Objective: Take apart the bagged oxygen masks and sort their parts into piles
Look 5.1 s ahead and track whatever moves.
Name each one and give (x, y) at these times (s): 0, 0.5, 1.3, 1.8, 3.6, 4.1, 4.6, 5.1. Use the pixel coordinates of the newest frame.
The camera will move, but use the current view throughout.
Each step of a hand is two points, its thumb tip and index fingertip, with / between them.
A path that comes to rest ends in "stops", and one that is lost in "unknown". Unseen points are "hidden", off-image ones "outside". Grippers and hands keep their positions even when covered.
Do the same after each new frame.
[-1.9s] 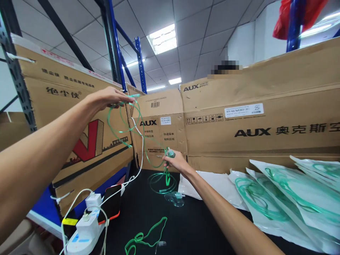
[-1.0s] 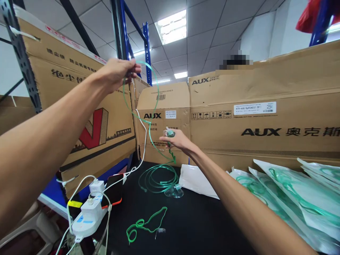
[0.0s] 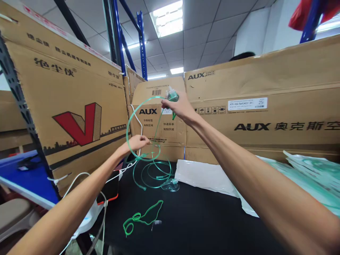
clear oxygen mask with green strap: (172, 96) (177, 98) (186, 124) (181, 96) (195, 61) (219, 45) (258, 57) (262, 132)
green oxygen tubing: (146, 135) (152, 145) (147, 131) (160, 144) (170, 129) (178, 118) (175, 94) (185, 121)
left hand: (151, 142)/(149, 143) (159, 159)/(157, 158) (143, 103)/(140, 108) (139, 115)/(136, 114) (176, 144)/(175, 143) (176, 136)/(173, 134) (159, 88)/(154, 92) (163, 91)/(161, 90)
right hand: (162, 102)/(165, 102) (168, 102)/(169, 102) (176, 127)/(176, 128) (171, 100)/(173, 99) (179, 74)/(189, 69) (197, 55)/(209, 51) (224, 73)/(239, 72) (238, 140)/(245, 139)

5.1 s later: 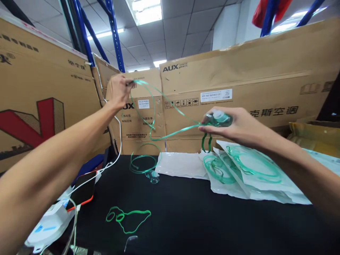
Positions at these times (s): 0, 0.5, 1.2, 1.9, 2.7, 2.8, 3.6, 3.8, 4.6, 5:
clear oxygen mask with green strap: (218, 119) (295, 171) outside (270, 232) (222, 203) (219, 203) (196, 206) (208, 189) (200, 186) (203, 202)
green oxygen tubing: (157, 113) (188, 148) (190, 208) (191, 216) (196, 224) (197, 222) (193, 225) (195, 225) (188, 211) (182, 212)
left hand: (135, 83)/(134, 82) (156, 116)/(159, 120) (171, 209)/(165, 217) (179, 225)/(184, 220) (176, 194)/(179, 192) (175, 194)/(177, 195) (185, 206)/(185, 201) (185, 204)/(185, 202) (173, 196)/(171, 200) (180, 196)/(178, 185)
right hand: (199, 128)/(206, 127) (262, 178)/(258, 168) outside/(209, 239) (240, 225)/(248, 228) (216, 203)/(211, 196) (216, 203)/(209, 195) (192, 206)/(185, 205) (197, 191)/(195, 191) (202, 192)/(196, 188) (204, 209)/(196, 203)

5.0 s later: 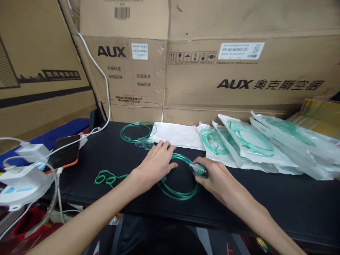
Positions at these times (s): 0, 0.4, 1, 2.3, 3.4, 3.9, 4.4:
clear oxygen mask with green strap: (199, 169) (223, 164) (215, 182) (201, 160) (197, 161) (199, 162) (192, 165)
green oxygen tubing: (178, 177) (184, 183) (178, 179) stops
loose green elastic strap: (109, 178) (109, 178) (122, 180) (118, 165) stops
left hand: (176, 163)/(174, 153) (165, 164)/(168, 163) (126, 202)/(130, 186) (181, 152)/(182, 150) (182, 155)/(184, 154) (180, 157)/(184, 155) (178, 158)/(181, 159)
right hand: (199, 175)/(191, 169) (203, 162)/(209, 158) (198, 187)/(201, 181) (187, 160)/(191, 163) (192, 156)/(191, 163) (187, 162)/(190, 166) (186, 166)/(187, 172)

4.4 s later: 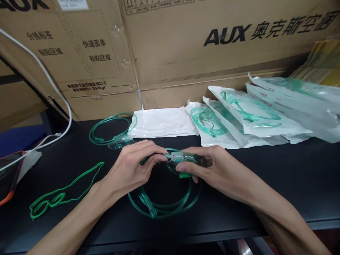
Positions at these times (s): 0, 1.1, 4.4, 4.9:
clear oxygen mask with green strap: (184, 161) (184, 156) (192, 185) (179, 167)
green oxygen tubing: (164, 186) (165, 186) (197, 233) (205, 219)
left hand: (163, 156)/(167, 156) (164, 153)/(168, 150) (170, 203)/(169, 196) (173, 194)/(174, 180)

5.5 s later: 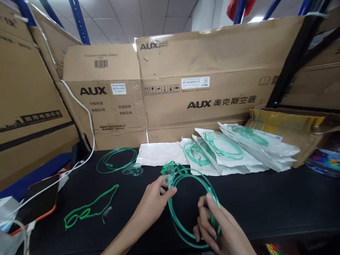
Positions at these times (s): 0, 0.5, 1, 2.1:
clear oxygen mask with green strap: (169, 176) (172, 178) (180, 176) (198, 164)
green oxygen tubing: (193, 211) (181, 206) (191, 201) (205, 187)
left hand: (176, 187)/(172, 185) (169, 187)/(175, 197) (167, 181)/(164, 173) (189, 204)/(192, 216)
right hand: (205, 192)/(196, 205) (178, 177)/(169, 178) (177, 172)/(178, 175) (198, 160)/(195, 167)

